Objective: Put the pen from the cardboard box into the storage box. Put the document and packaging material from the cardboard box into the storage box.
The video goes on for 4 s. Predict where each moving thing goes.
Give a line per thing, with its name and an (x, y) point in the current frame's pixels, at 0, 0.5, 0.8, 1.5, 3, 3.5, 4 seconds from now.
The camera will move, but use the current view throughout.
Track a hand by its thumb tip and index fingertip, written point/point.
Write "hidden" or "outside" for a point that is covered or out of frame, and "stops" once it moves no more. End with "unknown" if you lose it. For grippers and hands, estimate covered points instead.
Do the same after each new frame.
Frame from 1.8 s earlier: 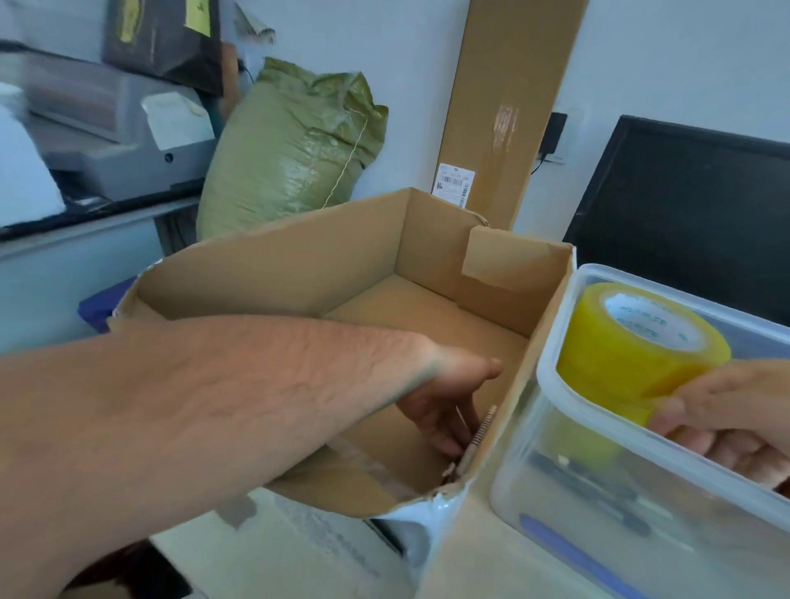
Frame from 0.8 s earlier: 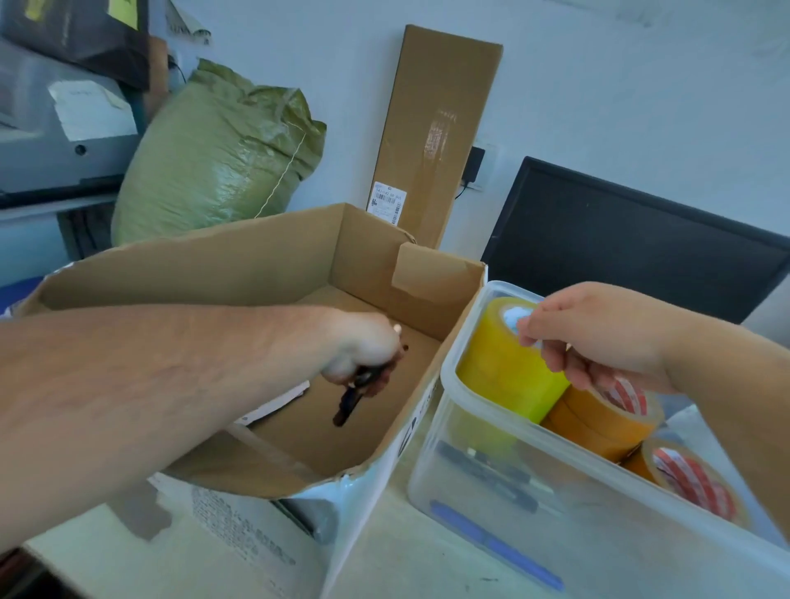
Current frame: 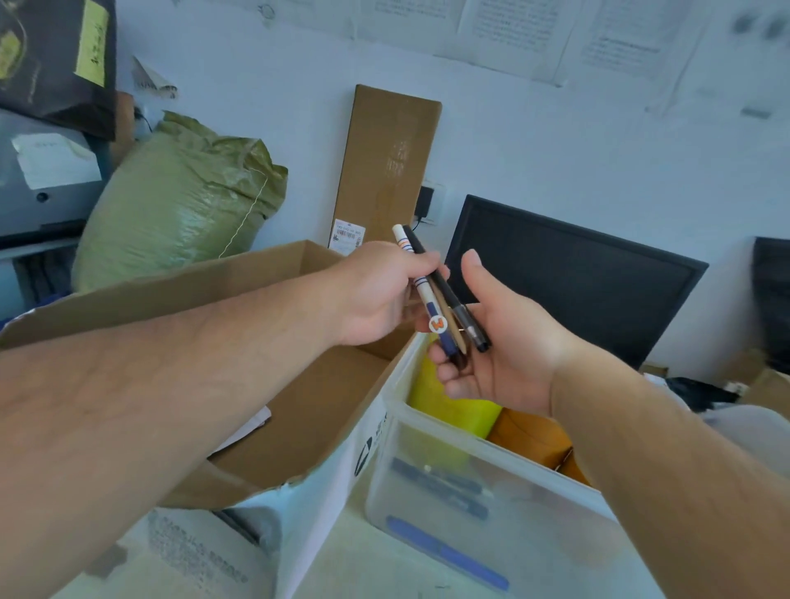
bunch of black and white pens: (439, 299) (515, 346) (500, 433) (428, 516) stops
white barcode document: (244, 429) hidden hidden hidden (216, 411) (216, 411) (252, 386)
left hand: (439, 259)/(439, 271) (403, 243)/(442, 288) (442, 294)/(452, 321) (441, 297)/(452, 318) (229, 434)/(203, 412) (222, 429)/(206, 408) (239, 370)/(233, 375)
right hand: (457, 251)/(416, 329) (508, 394)/(526, 395) (528, 472)/(521, 472) (463, 442)/(464, 448) (300, 323)/(329, 357) (307, 332)/(333, 358) (314, 328)/(339, 352)

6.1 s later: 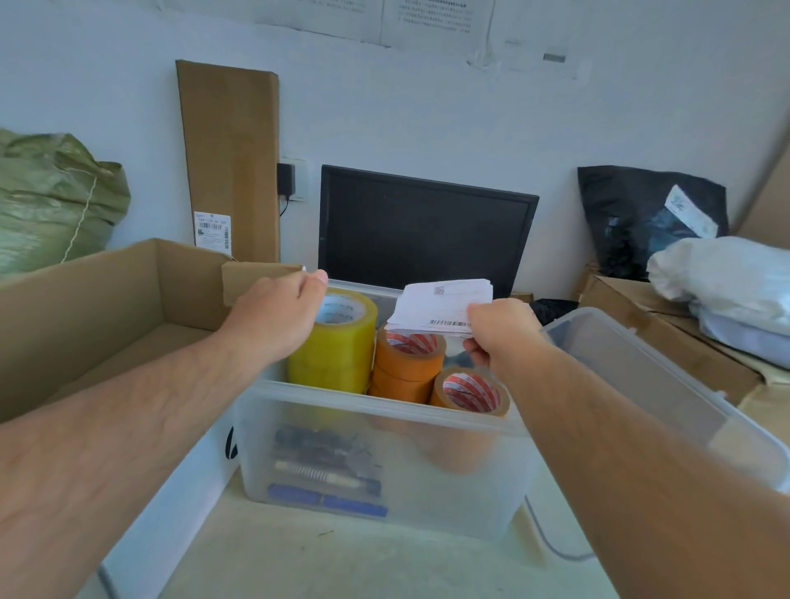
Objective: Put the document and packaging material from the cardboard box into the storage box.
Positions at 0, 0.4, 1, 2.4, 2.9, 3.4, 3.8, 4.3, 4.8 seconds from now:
white barcode document: (441, 308) (421, 329) (422, 342) stops
white foam packaging material: (36, 498) (36, 498) (36, 498) (36, 498) (46, 451) (56, 404) (23, 370) (108, 310) (288, 286)
left hand: (318, 265)/(325, 292) (318, 264)/(329, 288) (320, 269)/(330, 283) (80, 343)/(64, 381) unknown
right hand: (472, 312)/(469, 305) (449, 325)/(449, 332) (441, 331)/(443, 336) (130, 266)/(150, 299) (95, 295)/(116, 337) (64, 288)/(105, 346) (37, 387)/(99, 368) (187, 309)/(185, 299) (349, 333)/(357, 297)

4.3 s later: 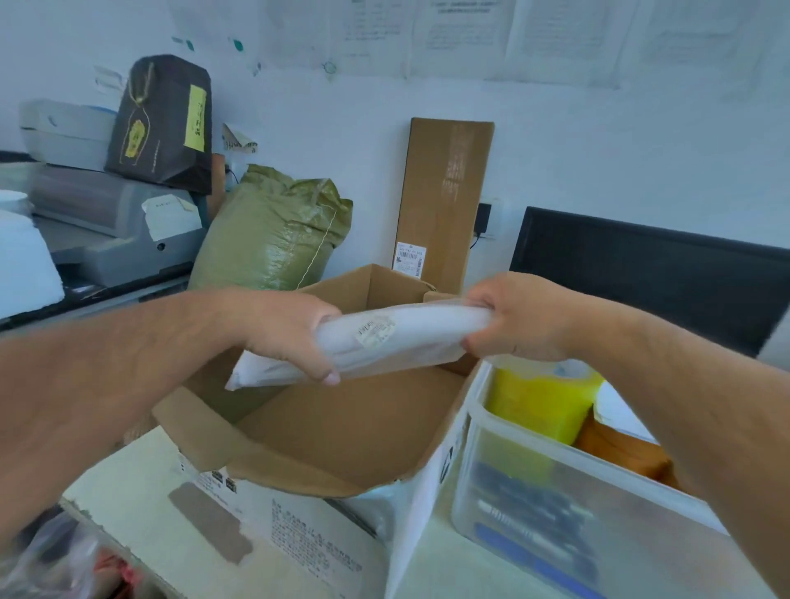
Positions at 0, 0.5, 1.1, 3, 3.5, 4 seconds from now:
white foam packaging material: (401, 338) (589, 352) (765, 416) hidden outside outside
left hand: (336, 386)/(344, 352) (506, 382)/(489, 345) (666, 420)/(649, 400) unknown
right hand: (459, 347)/(458, 338) (625, 405)/(634, 366) (712, 440)/(713, 411) unknown

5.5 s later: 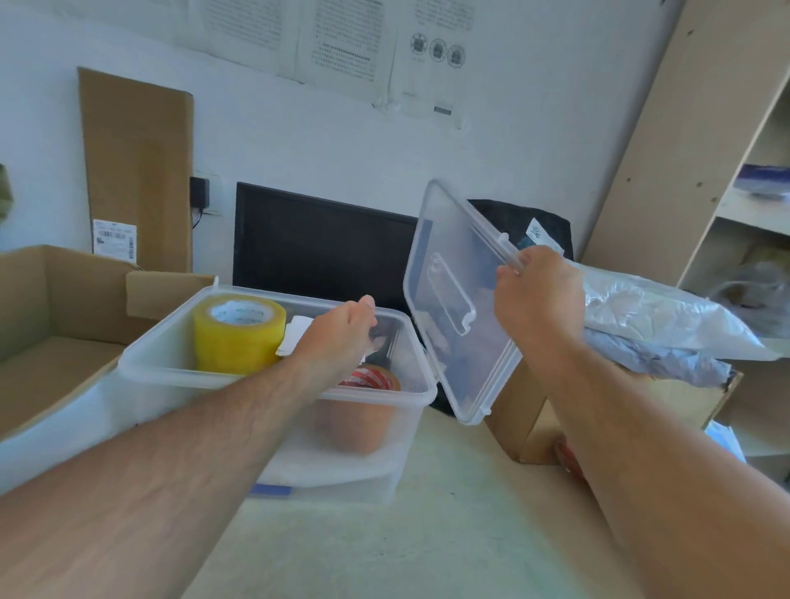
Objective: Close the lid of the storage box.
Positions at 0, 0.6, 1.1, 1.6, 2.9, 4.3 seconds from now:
clear plastic storage box lid: (459, 300) (400, 216) (310, 354) (280, 349) (311, 350) (300, 365)
left hand: (365, 298)/(374, 323) (239, 188)/(252, 217) (185, 232)/(195, 269) (166, 254)/(165, 287) (172, 303)/(186, 323) (269, 269)/(276, 284)
right hand: (516, 269)/(514, 281) (490, 229)/(484, 233) (410, 295)/(401, 305) (399, 288)/(399, 297) (415, 324)/(415, 324) (347, 293)/(345, 309)

